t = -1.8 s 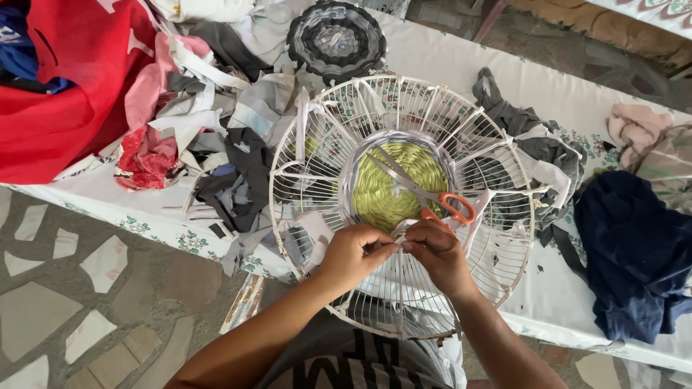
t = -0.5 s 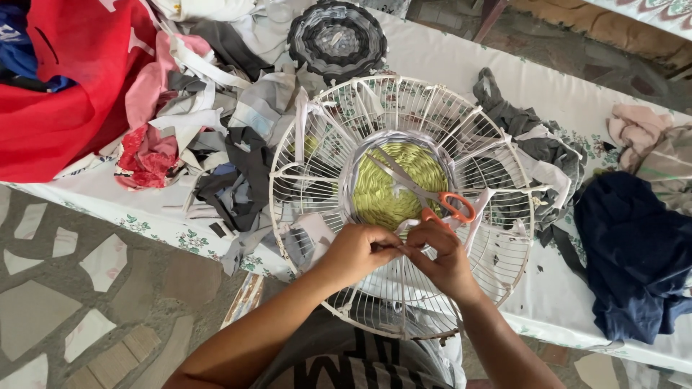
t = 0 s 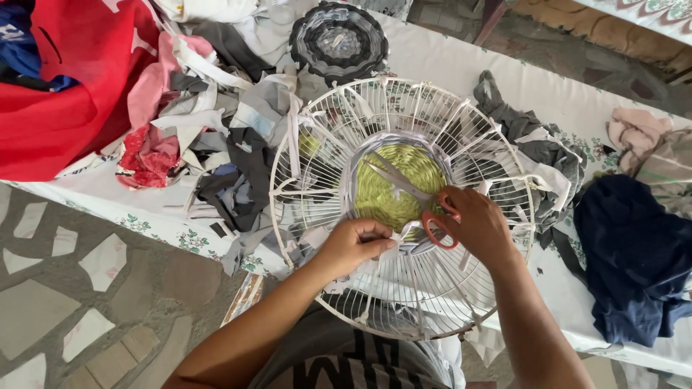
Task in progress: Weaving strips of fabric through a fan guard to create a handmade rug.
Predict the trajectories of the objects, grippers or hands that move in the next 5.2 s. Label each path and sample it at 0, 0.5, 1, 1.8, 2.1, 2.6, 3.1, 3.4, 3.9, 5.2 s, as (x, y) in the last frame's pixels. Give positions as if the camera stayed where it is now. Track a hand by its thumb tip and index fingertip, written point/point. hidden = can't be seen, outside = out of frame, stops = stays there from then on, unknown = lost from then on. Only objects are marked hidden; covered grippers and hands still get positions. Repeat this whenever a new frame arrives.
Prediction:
orange-handled scissors: (423, 199) (423, 204) (444, 207) (416, 215) (410, 220) (416, 249) (414, 253) (412, 251) (410, 249) (440, 201)
white fabric strip: (390, 246) (391, 243) (391, 244) (399, 243) (397, 246) (383, 249) (379, 243) (378, 242) (376, 241) (386, 243)
left hand: (390, 247)/(390, 237) (393, 244)/(389, 237) (384, 238)/(389, 235) (398, 250)/(397, 236) (394, 250)/(394, 240) (378, 242)/(379, 236) (370, 234)/(372, 227) (371, 234)/(372, 228) (371, 233)/(371, 228) (379, 237)/(381, 235)
right hand: (441, 218)/(441, 194) (430, 232)/(435, 200) (447, 246)/(450, 203) (405, 242)/(411, 206) (404, 247)/(409, 210) (410, 282)/(417, 232) (411, 293)/(417, 243) (406, 290)/(415, 244) (404, 284)/(412, 244) (435, 235)/(449, 198)

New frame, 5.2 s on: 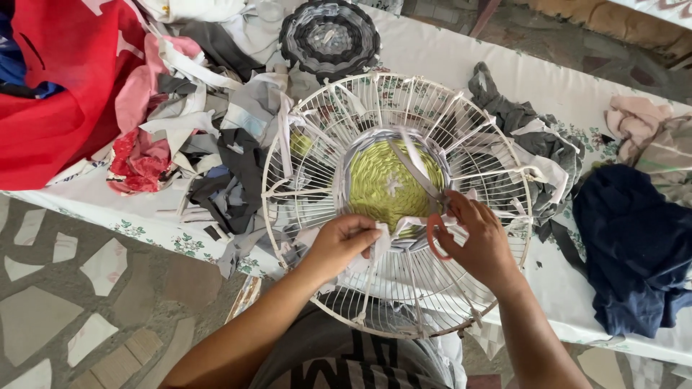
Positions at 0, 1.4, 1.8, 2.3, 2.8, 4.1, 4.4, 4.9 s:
orange-handled scissors: (436, 196) (422, 196) stops
white fabric strip: (382, 240) (404, 247) (399, 243) (418, 244) (416, 244) (411, 244) (415, 248) (416, 252)
left hand: (375, 234)/(377, 232) (402, 256)/(398, 252) (390, 242)/(393, 253) (348, 228)/(346, 235) (407, 253)/(406, 237) (407, 251)/(412, 230) (409, 261)/(411, 252) (413, 267)/(410, 258)
right hand: (432, 231)/(445, 192) (414, 260)/(414, 254) (418, 256)/(415, 241) (429, 248)/(433, 240) (417, 257)/(418, 246) stops

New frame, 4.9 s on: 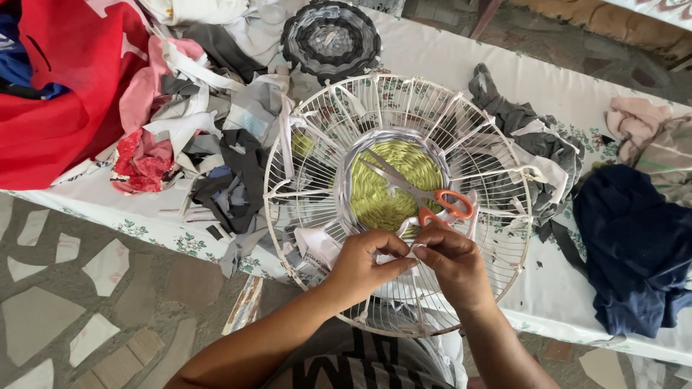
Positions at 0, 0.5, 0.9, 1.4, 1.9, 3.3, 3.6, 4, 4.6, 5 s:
orange-handled scissors: (419, 194) (419, 194) (419, 194) (419, 194) (419, 194) (419, 198) (431, 201) (423, 241) (417, 239) (416, 237)
white fabric strip: (414, 251) (415, 249) (412, 250) (411, 257) (410, 260) (388, 238) (383, 226) stops
left hand: (412, 265)/(408, 256) (415, 263)/(414, 256) (412, 264)/(409, 252) (410, 267)/(410, 245) (407, 260)/(408, 250) (388, 234)/(387, 224) (381, 220)/(380, 212) (375, 215)/(374, 208) stops
right hand: (414, 252)/(416, 247) (417, 251)/(418, 247) (414, 250)/(418, 250) (417, 252)/(417, 253) (420, 246)/(416, 247) (431, 225)/(433, 196) (449, 233)/(444, 196) (422, 281)/(427, 235) (415, 274)/(424, 231) (415, 272)/(423, 233)

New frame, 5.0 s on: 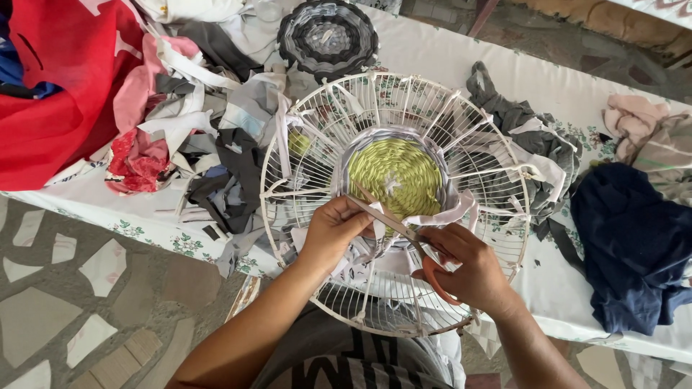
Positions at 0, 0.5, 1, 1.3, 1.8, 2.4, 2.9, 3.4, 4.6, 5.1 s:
orange-handled scissors: (414, 238) (415, 240) (424, 229) (439, 221) (419, 197) stops
white fabric strip: (378, 221) (379, 223) (385, 225) (374, 217) (358, 222) (393, 254) (389, 261) (386, 259) (396, 263) (397, 265)
left hand: (373, 216)/(371, 211) (373, 218)/(370, 214) (375, 221)/(373, 215) (368, 214)/(366, 209) (359, 223)/(361, 212) (385, 251)/(391, 241) (386, 259)/(395, 249) (381, 255)/(391, 241) (388, 257)/(397, 248) (391, 260)/(397, 251)
right hand: (413, 272)/(421, 233) (416, 273)/(421, 237) (436, 252)/(430, 222) (445, 251)/(437, 212) (429, 248)/(424, 239) (415, 268)/(417, 274) (418, 273)/(413, 248) (416, 265)/(416, 256) (406, 272)/(420, 242) (414, 268)/(419, 251)

